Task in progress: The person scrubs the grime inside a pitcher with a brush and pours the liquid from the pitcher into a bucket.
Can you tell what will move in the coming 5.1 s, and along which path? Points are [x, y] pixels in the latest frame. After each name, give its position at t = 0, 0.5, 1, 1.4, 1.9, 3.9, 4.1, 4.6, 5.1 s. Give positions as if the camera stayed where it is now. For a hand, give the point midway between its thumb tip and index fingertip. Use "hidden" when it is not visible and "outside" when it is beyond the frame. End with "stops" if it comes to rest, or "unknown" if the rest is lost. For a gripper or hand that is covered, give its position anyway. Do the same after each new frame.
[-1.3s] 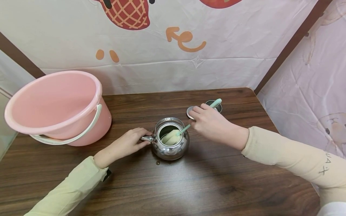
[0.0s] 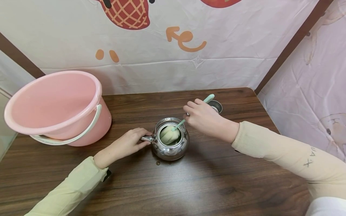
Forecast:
sponge brush with mint green handle: [179, 125] [176, 126] [174, 129] [175, 131] [177, 132] [182, 132] [180, 132] [176, 132] [174, 129]

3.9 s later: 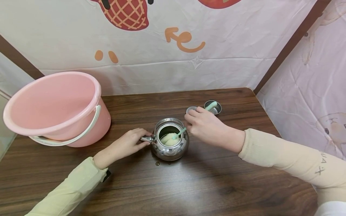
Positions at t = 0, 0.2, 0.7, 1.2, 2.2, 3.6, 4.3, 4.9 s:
sponge brush with mint green handle: [181, 132] [179, 133] [175, 133] [173, 130] [178, 125] [182, 126] [179, 125] [176, 126]
right hand: [183, 123] [181, 123] [178, 123] [176, 121] [180, 118] [184, 118] [181, 118] [178, 118]

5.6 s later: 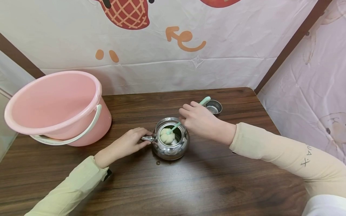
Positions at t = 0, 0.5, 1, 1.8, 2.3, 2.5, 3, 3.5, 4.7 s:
sponge brush with mint green handle: [175, 128] [174, 130] [177, 132] [182, 131] [184, 131] [184, 130] [185, 128] [185, 130] [176, 132]
right hand: [177, 119] [177, 121] [178, 122] [185, 123] [186, 122] [186, 122] [188, 121] [187, 122] [179, 122]

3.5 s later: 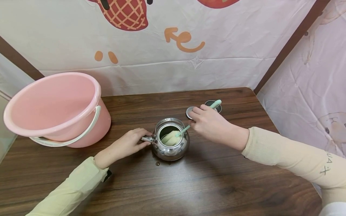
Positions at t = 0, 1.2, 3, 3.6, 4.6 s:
sponge brush with mint green handle: [184, 130] [175, 132] [181, 125] [182, 126] [176, 126]
right hand: [186, 122] [178, 122] [182, 117] [184, 118] [178, 119]

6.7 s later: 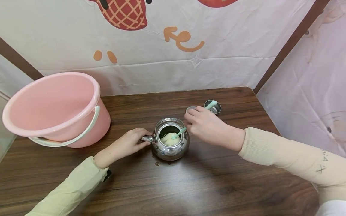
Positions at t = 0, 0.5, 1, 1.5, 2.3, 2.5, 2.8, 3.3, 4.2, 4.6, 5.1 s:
sponge brush with mint green handle: [181, 132] [183, 131] [184, 128] [183, 131] [177, 134] [175, 132] [174, 131] [174, 128] [177, 125] stops
right hand: [183, 123] [184, 123] [189, 121] [187, 123] [181, 124] [179, 123] [177, 122] [176, 120] [178, 118] [182, 117] [182, 116]

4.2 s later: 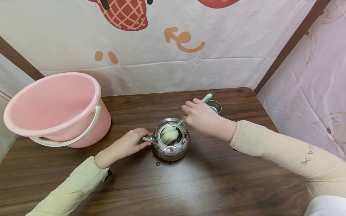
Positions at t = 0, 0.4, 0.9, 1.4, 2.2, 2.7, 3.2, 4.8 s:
sponge brush with mint green handle: [178, 125] [180, 125] [180, 125] [177, 125] [174, 130] [176, 132] [179, 133] [182, 132]
right hand: [178, 119] [182, 117] [183, 116] [178, 119] [176, 121] [178, 123] [182, 123] [186, 123]

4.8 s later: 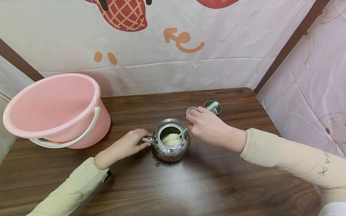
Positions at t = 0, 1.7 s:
sponge brush with mint green handle: [182, 133] [175, 127]
right hand: [185, 124] [176, 120]

